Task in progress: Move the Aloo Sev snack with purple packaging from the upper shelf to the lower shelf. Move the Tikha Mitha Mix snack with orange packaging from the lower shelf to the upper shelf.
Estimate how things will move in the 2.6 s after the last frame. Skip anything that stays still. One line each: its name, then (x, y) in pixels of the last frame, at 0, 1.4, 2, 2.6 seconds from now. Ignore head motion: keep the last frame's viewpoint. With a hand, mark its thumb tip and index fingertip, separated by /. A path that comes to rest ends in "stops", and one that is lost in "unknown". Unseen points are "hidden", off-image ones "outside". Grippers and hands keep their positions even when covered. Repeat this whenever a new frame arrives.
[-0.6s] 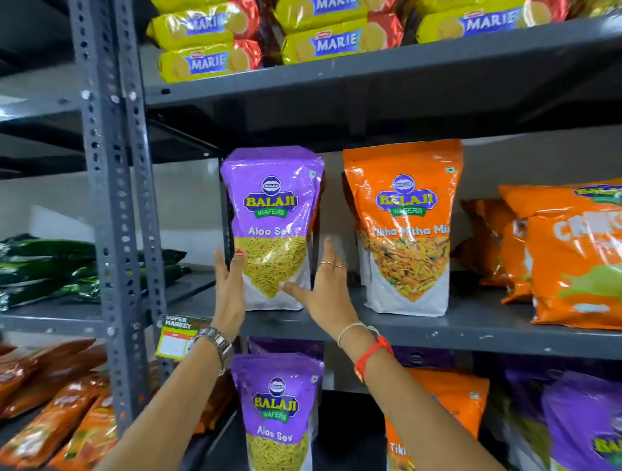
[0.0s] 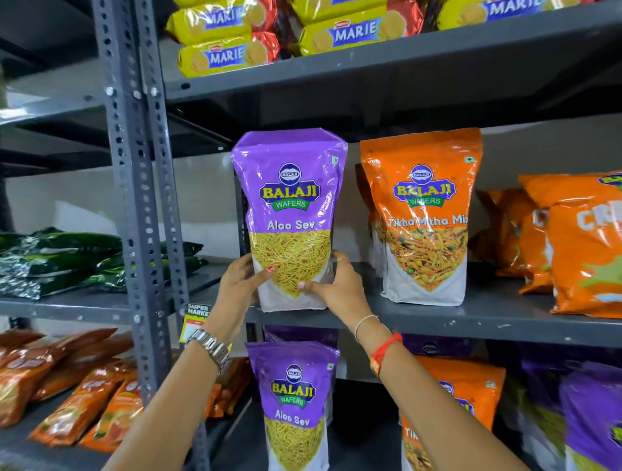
purple Aloo Sev snack bag: (291, 221) (350, 428) (349, 409) (349, 409)
left hand: (274, 273)/(274, 258) outside outside/(357, 467) outside/(410, 444)
right hand: (297, 285)/(324, 257) outside/(377, 457) outside outside

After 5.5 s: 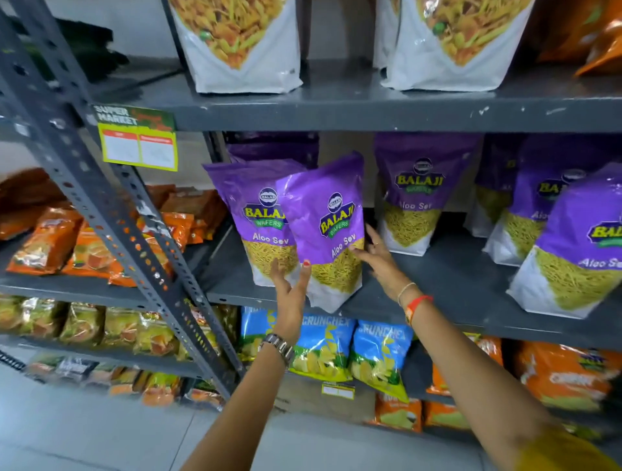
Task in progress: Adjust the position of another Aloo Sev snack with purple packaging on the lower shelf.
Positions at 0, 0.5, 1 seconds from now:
purple Aloo Sev snack bag: (328, 233) (348, 237) (421, 226)
left hand: (308, 266)/(279, 252) (327, 268)/(315, 251) (384, 252)/(386, 250)
right hand: (350, 254)/(359, 227) (356, 267)/(368, 247) (417, 257)/(432, 258)

